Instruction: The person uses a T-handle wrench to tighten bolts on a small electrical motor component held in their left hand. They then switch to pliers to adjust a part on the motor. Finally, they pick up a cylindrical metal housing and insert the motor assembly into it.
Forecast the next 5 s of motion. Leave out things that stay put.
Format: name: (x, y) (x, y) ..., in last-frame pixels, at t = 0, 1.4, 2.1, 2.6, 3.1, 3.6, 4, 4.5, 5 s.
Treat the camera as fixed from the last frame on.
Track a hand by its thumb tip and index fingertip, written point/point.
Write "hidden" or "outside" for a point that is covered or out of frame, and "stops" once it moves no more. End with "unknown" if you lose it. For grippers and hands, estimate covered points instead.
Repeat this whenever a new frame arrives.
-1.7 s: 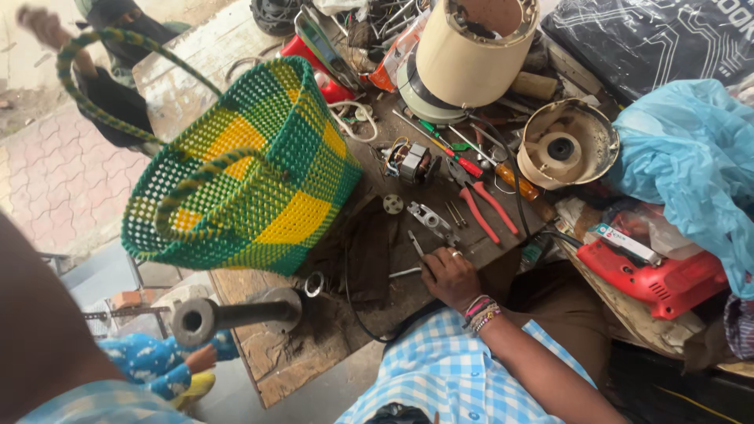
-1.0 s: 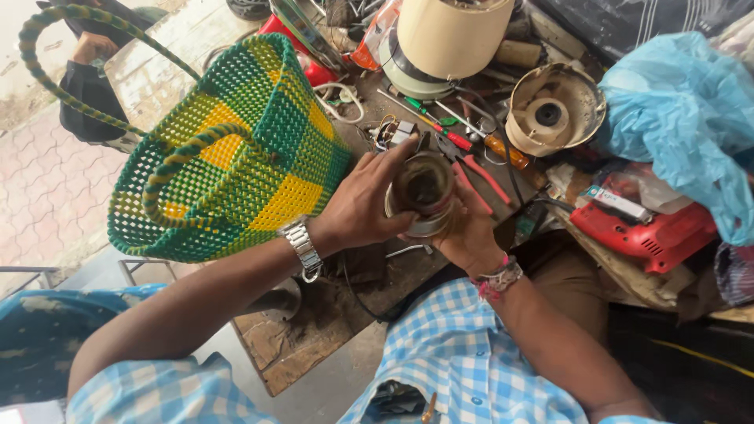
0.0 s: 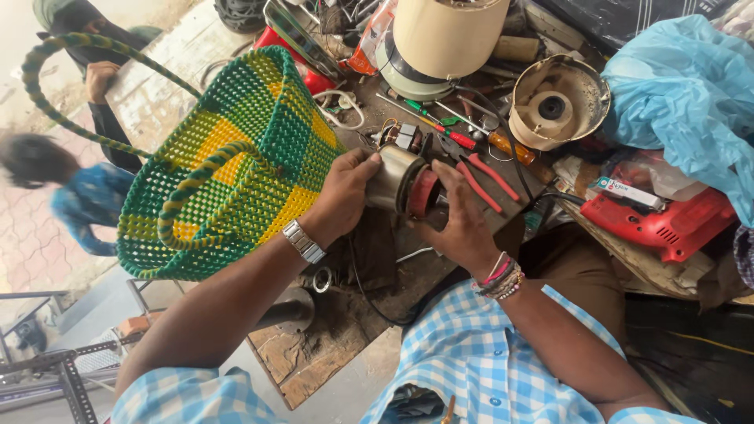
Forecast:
small steel mixer jar with red base: (401, 183) (437, 206) (423, 182) (399, 173) (403, 179) (405, 186) (402, 184) (424, 172) (418, 173)
left hand: (377, 154)/(385, 160) (430, 247)/(448, 196) (425, 226)/(420, 168) (373, 136)/(403, 149) (379, 145)/(406, 156) (385, 150)/(412, 163) (379, 145)/(408, 157) (409, 208)/(401, 116) (390, 153)/(397, 138)
right hand: (412, 222)/(438, 164) (479, 182)/(439, 173) (464, 190)/(431, 184) (413, 216)/(443, 166) (426, 205)/(440, 183) (424, 201)/(443, 196) (405, 225)/(434, 166) (471, 173)/(488, 140) (461, 198)/(497, 126)

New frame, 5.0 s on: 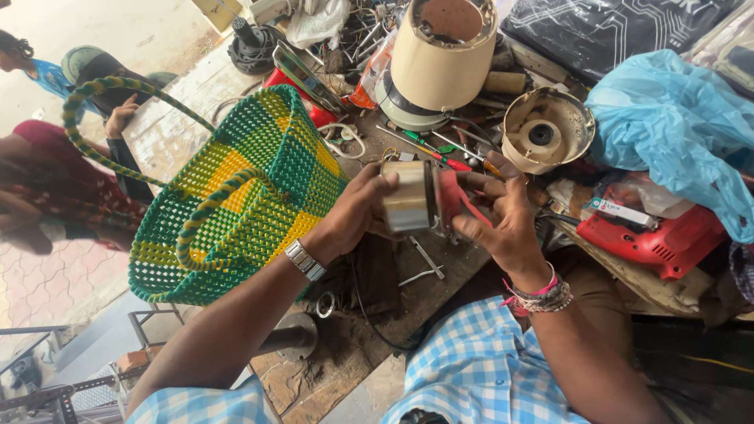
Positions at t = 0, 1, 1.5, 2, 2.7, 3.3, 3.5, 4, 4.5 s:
small steel mixer jar with red base: (418, 197) (419, 200) (407, 219) (372, 141) (392, 151) (392, 152) (390, 152) (393, 154) (412, 195)
left hand: (392, 179)/(398, 166) (389, 173)/(412, 175) (384, 173)/(419, 189) (323, 141)/(388, 132) (350, 155)/(386, 134) (344, 153)/(384, 137) (345, 152)/(385, 138) (346, 153)/(385, 141) (395, 197)/(375, 146)
right hand: (459, 220)/(490, 154) (448, 228)/(480, 168) (412, 262)/(447, 197) (438, 191)/(494, 124) (418, 126)/(447, 66) (421, 126)/(454, 69) (424, 124)/(457, 71) (424, 132)/(449, 86) (423, 234)/(436, 175)

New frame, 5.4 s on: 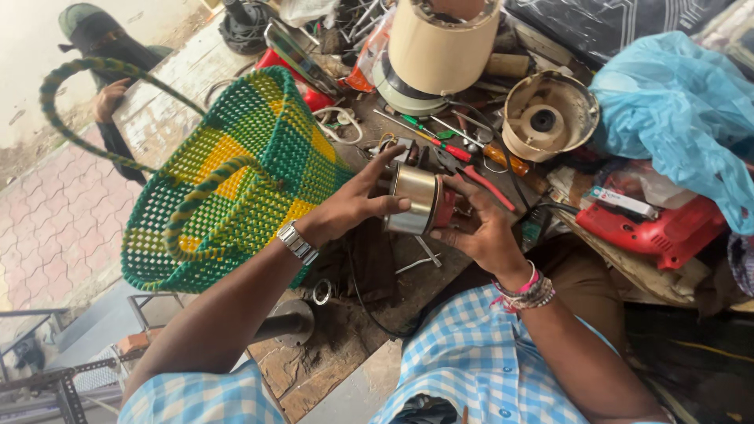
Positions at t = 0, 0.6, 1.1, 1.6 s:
left hand: (407, 210)/(407, 148) (398, 193)/(404, 148) (408, 199)/(416, 158) (407, 201)/(419, 162)
right hand: (436, 235)/(445, 179) (434, 239)/(455, 167) (420, 246)/(448, 169) (424, 246)/(447, 185)

